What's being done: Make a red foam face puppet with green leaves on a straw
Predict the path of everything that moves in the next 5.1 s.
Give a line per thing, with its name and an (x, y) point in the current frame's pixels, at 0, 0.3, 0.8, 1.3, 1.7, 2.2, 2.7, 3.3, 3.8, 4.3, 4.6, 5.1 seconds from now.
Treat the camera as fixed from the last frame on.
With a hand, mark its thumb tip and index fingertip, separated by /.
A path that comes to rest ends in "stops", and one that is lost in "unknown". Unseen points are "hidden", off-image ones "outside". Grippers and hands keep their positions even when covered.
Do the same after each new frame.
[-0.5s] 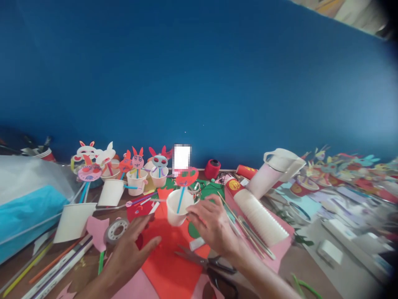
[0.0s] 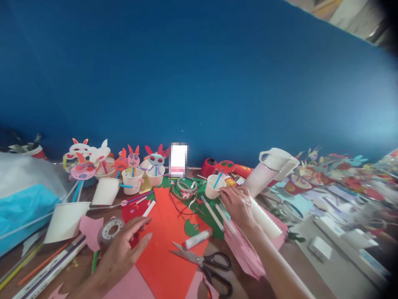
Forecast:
white paper cup with red face puppet on blue straw: (215, 184) (214, 185) (212, 185) (213, 186) (214, 188) (227, 196) (249, 216) (245, 214) stops
white glue stick: (197, 239) (197, 239) (197, 239) (197, 239) (197, 239) (197, 239) (197, 239) (197, 239) (192, 242) (195, 251) (190, 268) (190, 267)
left hand: (149, 233)/(150, 220) (148, 232)/(150, 223) (149, 233)/(152, 227) (149, 234)/(152, 230) (149, 235)/(152, 230) (149, 234)/(151, 230) (150, 235)/(152, 231) (148, 234)/(152, 232) (149, 243)/(154, 238) (174, 235)/(178, 241) (194, 234)/(189, 225) (191, 234)/(191, 219)
right hand: (222, 192)/(220, 191) (220, 193)/(218, 192) (219, 195)/(217, 189) (219, 192)/(216, 191) (222, 194)/(219, 193) (238, 206)/(235, 203) (261, 229)/(259, 226) (256, 229)/(259, 219) (200, 234)/(197, 236) (200, 252)/(197, 245) (195, 267)/(192, 259) (194, 266)/(189, 258)

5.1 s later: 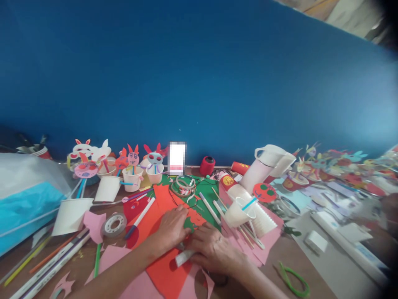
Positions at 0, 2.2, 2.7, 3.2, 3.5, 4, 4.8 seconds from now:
black-handled scissors: (182, 247) (197, 256) (197, 252) (183, 226) (167, 220) (174, 220) (170, 230)
white glue stick: (185, 257) (188, 220) stops
small green foam piece: (189, 223) (147, 194) (147, 198) (146, 194) (145, 192) (145, 192) (152, 198)
left hand: (188, 228)/(188, 215) (149, 195)/(147, 193) (147, 199)/(147, 203) (145, 196)/(147, 199) (143, 196)/(144, 200) (140, 196)/(137, 198) (147, 199)/(145, 203)
right hand: (190, 257)/(186, 249) (215, 259)/(201, 245) (221, 254)/(202, 242) (205, 241)/(179, 232) (179, 243)/(161, 225) (179, 235)/(165, 221) (170, 251)/(164, 228)

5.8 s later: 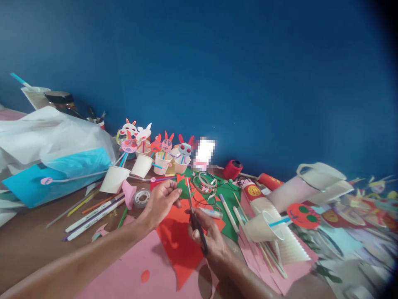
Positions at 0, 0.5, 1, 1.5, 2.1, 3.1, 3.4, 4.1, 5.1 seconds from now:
black-handled scissors: (193, 216) (193, 216) (193, 216) (193, 215) (194, 215) (203, 207) (209, 204) (212, 203) (207, 204)
small green foam piece: (184, 189) (184, 189) (183, 189) (183, 189) (183, 189) (183, 193) (190, 209) (196, 206) (189, 218)
left hand: (182, 189)/(180, 191) (182, 188)/(179, 191) (181, 189)/(178, 192) (181, 189)/(178, 192) (181, 189)/(178, 191) (183, 193)/(180, 196) (192, 206)/(188, 209) (197, 216)/(193, 217) (191, 222)/(190, 220)
right hand: (193, 231)/(188, 212) (190, 232)/(187, 213) (191, 233)/(187, 213) (190, 229)/(187, 213) (189, 227)/(187, 214) (194, 220)/(196, 206) (198, 215)/(203, 204) (200, 214)/(205, 201) (198, 219)/(201, 202)

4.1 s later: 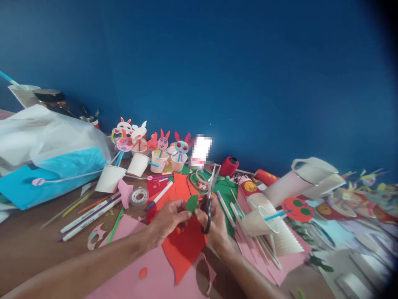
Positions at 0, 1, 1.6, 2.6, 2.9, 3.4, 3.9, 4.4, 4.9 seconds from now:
black-handled scissors: (208, 199) (203, 200) (191, 211) (189, 215) (189, 215) (190, 214) (194, 208) (206, 198) (205, 199)
small green foam piece: (192, 203) (186, 215) (176, 188) (179, 197) (179, 197) (178, 196) (178, 196) (186, 212) (187, 207)
left hand: (193, 213)/(189, 214) (188, 219)/(186, 217) (177, 188)/(173, 187) (182, 196)/(177, 194) (183, 196)/(178, 195) (182, 196)/(178, 196) (180, 196)/(177, 195) (188, 216)/(188, 217) (192, 210)/(190, 211)
right hand: (196, 211)/(202, 198) (194, 216)/(197, 199) (187, 223)/(186, 210) (186, 225)/(183, 216) (186, 227)/(184, 214) (187, 225)/(183, 215) (192, 216)/(188, 208) (193, 213)/(200, 197) (194, 214)/(200, 199)

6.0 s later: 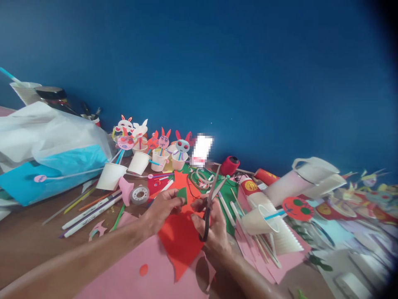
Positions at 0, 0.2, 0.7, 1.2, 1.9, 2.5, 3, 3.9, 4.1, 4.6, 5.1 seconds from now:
black-handled scissors: (209, 203) (204, 206) (211, 202) (208, 200) (190, 210) stops
small green foam piece: (182, 195) (186, 199) (188, 201) (186, 197) (179, 185) (180, 189) stops
left hand: (187, 200)/(184, 201) (190, 204)/(187, 206) (192, 203)/(193, 203) (189, 195)/(185, 200) (180, 185)/(174, 188) (180, 188)/(174, 191) (180, 189)/(176, 191) stops
right hand: (194, 217)/(200, 201) (194, 217)/(198, 200) (196, 213)/(202, 199) (198, 208)/(199, 200) (187, 223)/(185, 209) (186, 227)/(184, 210) (186, 228)/(184, 211) (185, 227)/(182, 215) (184, 227)/(182, 214) (185, 225)/(183, 215) (186, 224)/(183, 214)

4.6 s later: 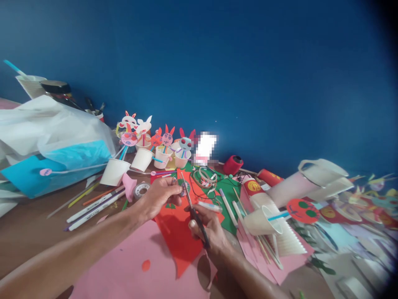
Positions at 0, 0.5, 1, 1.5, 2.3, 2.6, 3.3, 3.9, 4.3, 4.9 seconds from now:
black-handled scissors: (193, 211) (192, 210) (193, 209) (195, 210) (196, 210) (196, 210) (197, 211) (196, 210) (201, 206) (195, 211)
small green foam piece: (183, 189) (181, 188) (182, 189) (182, 191) (181, 194) (181, 194) (179, 198) (179, 197) (179, 194) (177, 181)
left hand: (184, 188)/(181, 191) (183, 189)/(181, 191) (183, 190)/(181, 193) (183, 192)/(182, 194) (182, 195)/(180, 196) (181, 196)/(180, 197) (180, 200)/(180, 200) (179, 199)/(181, 200) (180, 196)/(178, 197) (178, 181)/(176, 185)
right hand: (189, 223)/(186, 213) (190, 222)/(186, 211) (190, 220)/(186, 211) (193, 221)/(188, 211) (194, 222)/(189, 212) (195, 222)/(189, 213) (196, 222)/(189, 214) (195, 222)/(189, 214) (196, 215)/(194, 204) (207, 222)/(202, 217)

